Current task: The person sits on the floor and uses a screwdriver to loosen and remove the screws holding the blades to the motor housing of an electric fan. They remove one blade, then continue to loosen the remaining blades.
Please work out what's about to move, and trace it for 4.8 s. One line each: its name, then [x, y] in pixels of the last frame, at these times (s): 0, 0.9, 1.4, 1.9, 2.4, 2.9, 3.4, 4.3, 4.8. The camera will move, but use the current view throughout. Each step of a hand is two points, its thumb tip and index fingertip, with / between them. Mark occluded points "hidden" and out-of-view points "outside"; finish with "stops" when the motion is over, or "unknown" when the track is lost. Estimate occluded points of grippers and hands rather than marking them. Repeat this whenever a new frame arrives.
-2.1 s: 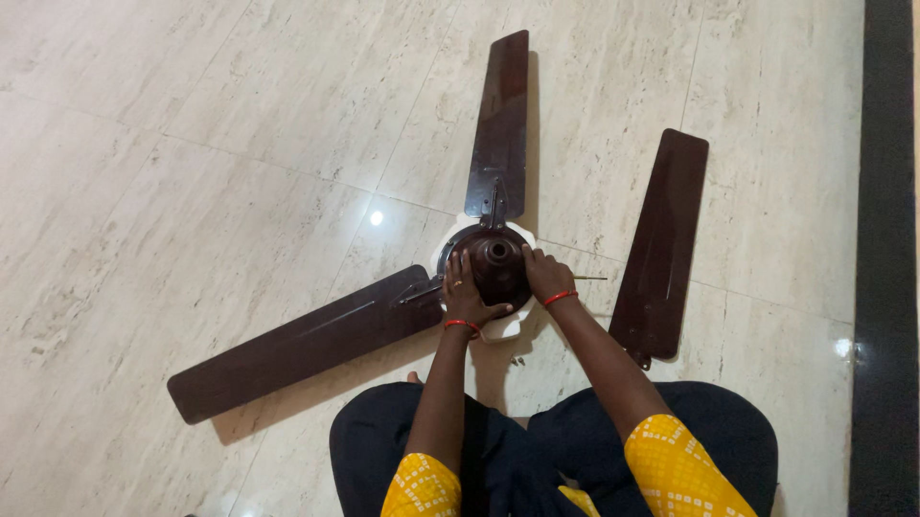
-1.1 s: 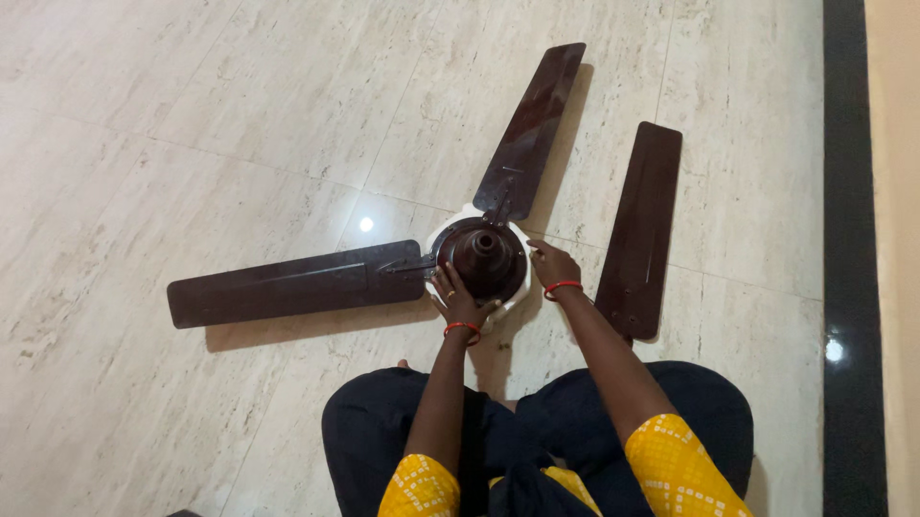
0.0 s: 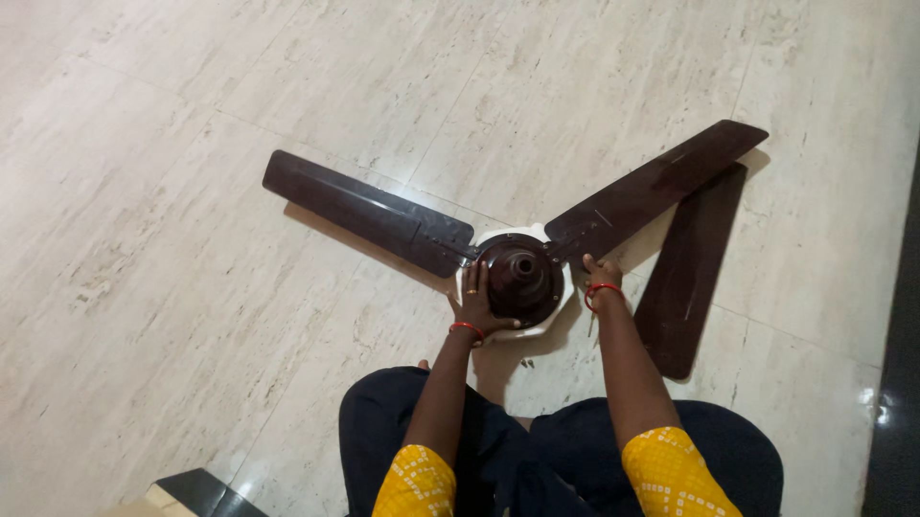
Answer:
yellow-handled screwdriver: hidden [580, 340] [570, 344] [567, 339] [562, 350] [613, 280] [583, 275] [571, 273] [564, 290]
left hand: [520, 328]/[481, 263] [508, 305]/[461, 272] [522, 322]/[471, 271] [528, 323]/[465, 274] [528, 325]/[467, 275] [524, 330]/[465, 281] [525, 330]/[466, 280] [522, 306]/[500, 254] [553, 305]/[539, 262]
right hand: [582, 250]/[590, 259] [590, 280]/[593, 294] [583, 288]/[583, 297] [582, 290]/[579, 296] [576, 314]/[588, 306] [621, 275]/[630, 268] [587, 275]/[592, 262] [570, 281]/[569, 260] [568, 285]/[572, 275]

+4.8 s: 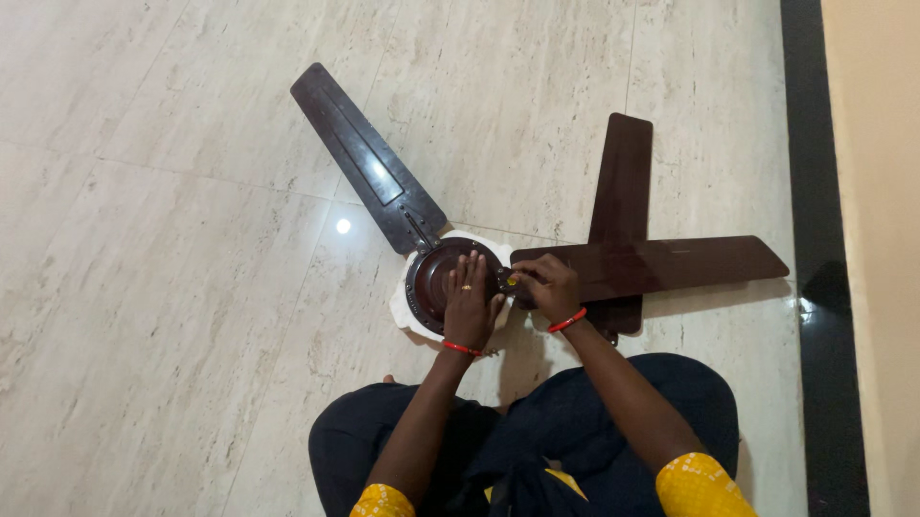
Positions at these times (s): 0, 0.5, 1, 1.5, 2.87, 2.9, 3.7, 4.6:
left hand: [504, 296]/[482, 256] [509, 292]/[519, 252] [507, 293]/[517, 261] [504, 294]/[517, 264] [510, 287]/[496, 252] [510, 286]/[493, 252] [505, 286]/[504, 266] [507, 290]/[502, 260]
right hand: [514, 274]/[517, 264] [520, 280]/[522, 261] [517, 279]/[527, 277] [518, 273]/[531, 277] [506, 290]/[521, 279] [504, 290]/[522, 279] [513, 282]/[506, 269] [504, 285]/[512, 273]

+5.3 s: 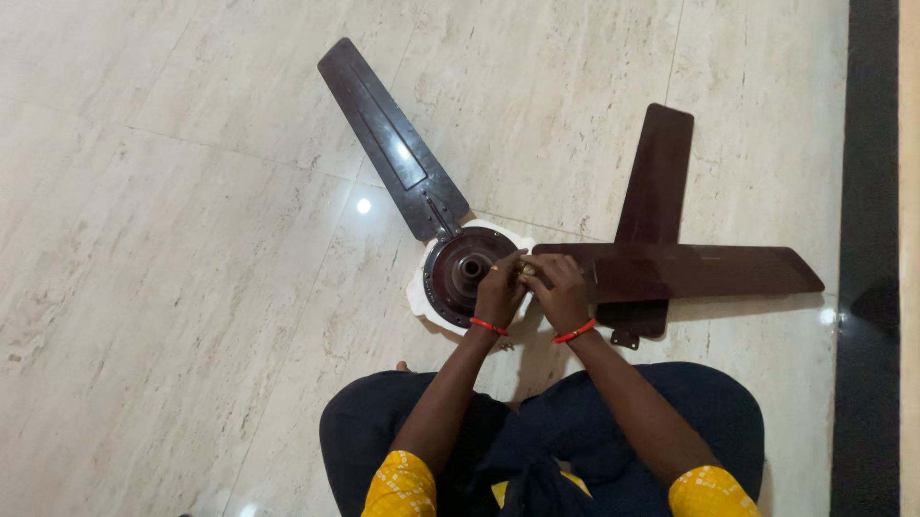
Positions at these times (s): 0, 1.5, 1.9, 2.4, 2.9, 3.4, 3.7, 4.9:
yellow-handled screwdriver: [526, 270] [527, 268] [525, 270] [523, 269] [526, 278] [527, 272] [529, 274] [591, 291]
right hand: [524, 278]/[526, 257] [528, 280]/[527, 261] [527, 278]/[525, 261] [528, 275]/[531, 264] [533, 276]/[527, 264] [532, 276]/[527, 259] [532, 276]/[530, 267] [602, 292]/[604, 279]

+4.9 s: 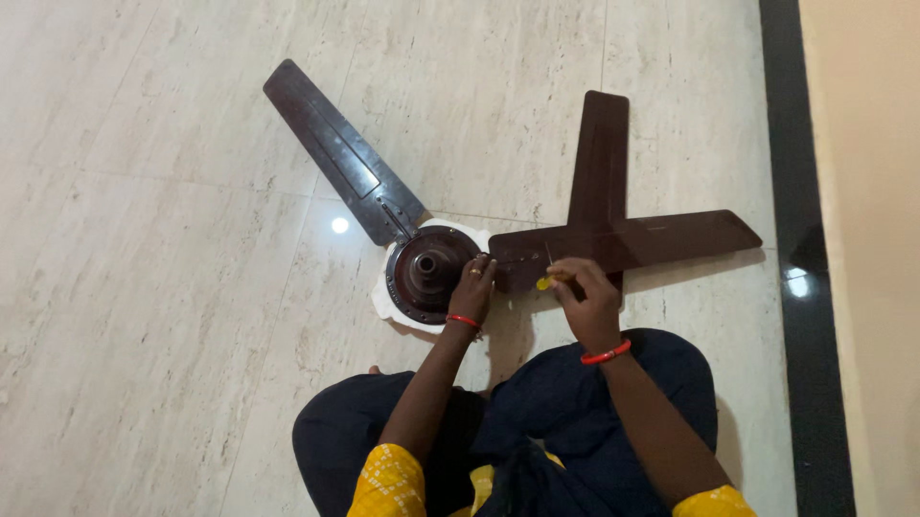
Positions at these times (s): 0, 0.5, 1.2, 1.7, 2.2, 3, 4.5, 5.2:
yellow-handled screwdriver: [545, 283] [533, 301] [547, 290] [545, 302] [543, 309] [546, 293] [487, 274] [486, 272]
small metal screw: [487, 260] [476, 263] [451, 332] hidden hidden hidden hidden hidden
left hand: [490, 282]/[493, 263] [481, 270]/[482, 270] [452, 335]/[452, 328] [458, 347]/[459, 346] [460, 347]/[463, 342] [464, 358]/[456, 345] [443, 293]/[434, 272] [442, 290]/[431, 269]
right hand: [555, 283]/[555, 271] [539, 293]/[536, 283] [558, 282]/[560, 273] [554, 293]/[555, 286] [551, 300]/[550, 292] [555, 289]/[560, 277] [495, 273]/[485, 260] [490, 271]/[489, 256]

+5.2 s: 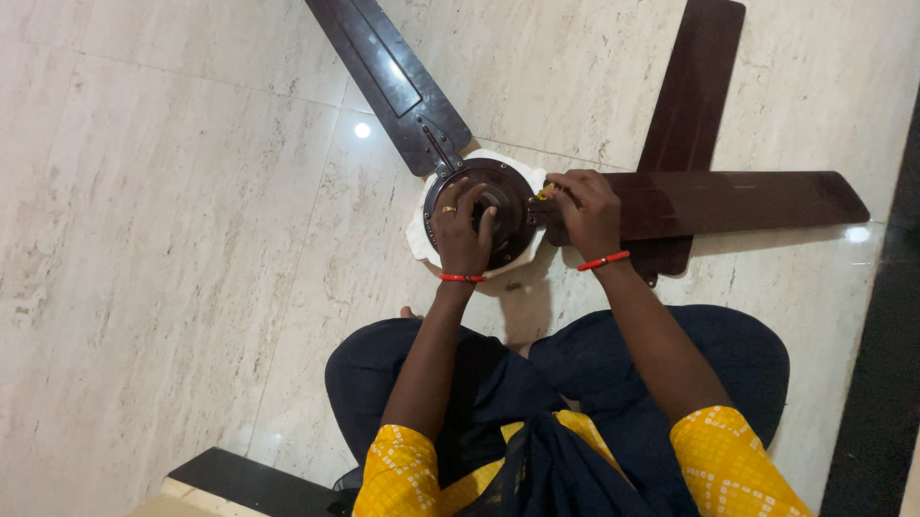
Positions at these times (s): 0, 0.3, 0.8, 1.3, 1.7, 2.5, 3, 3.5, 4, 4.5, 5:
right hand: [549, 193]/[551, 175] [553, 196]/[542, 179] [541, 202]/[542, 193] [547, 196]/[542, 179] [549, 192]/[554, 173] [535, 197]/[540, 186] [549, 188]/[548, 170] [553, 189]/[549, 170] [529, 205]/[536, 186] [545, 193]/[538, 175] [545, 192]/[549, 173]

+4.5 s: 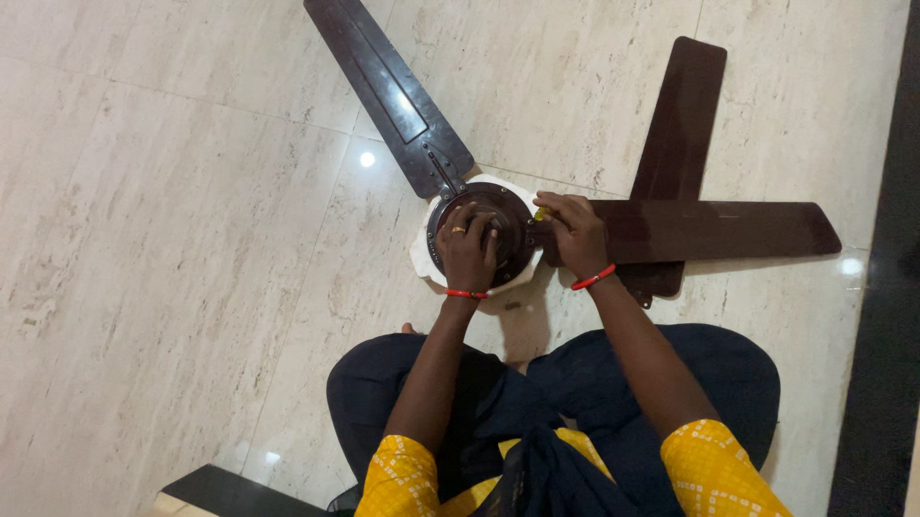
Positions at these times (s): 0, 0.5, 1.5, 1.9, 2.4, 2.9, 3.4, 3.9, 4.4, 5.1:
left hand: [493, 233]/[492, 216] [495, 233]/[491, 215] [528, 252]/[534, 235] [532, 424]/[631, 458] [491, 365]/[599, 406] [493, 248]/[473, 214] [497, 252]/[477, 213] [492, 241]/[477, 212] [493, 239]/[481, 212] [499, 242]/[489, 217]
right hand: [546, 215]/[539, 198] [545, 214]/[550, 196] [543, 215]/[533, 197] [553, 210]/[549, 192] [560, 204]/[556, 186] [554, 219]/[552, 200] [552, 216]/[546, 200] [554, 217]/[548, 199] [550, 215]/[549, 195] [536, 223]/[540, 203]

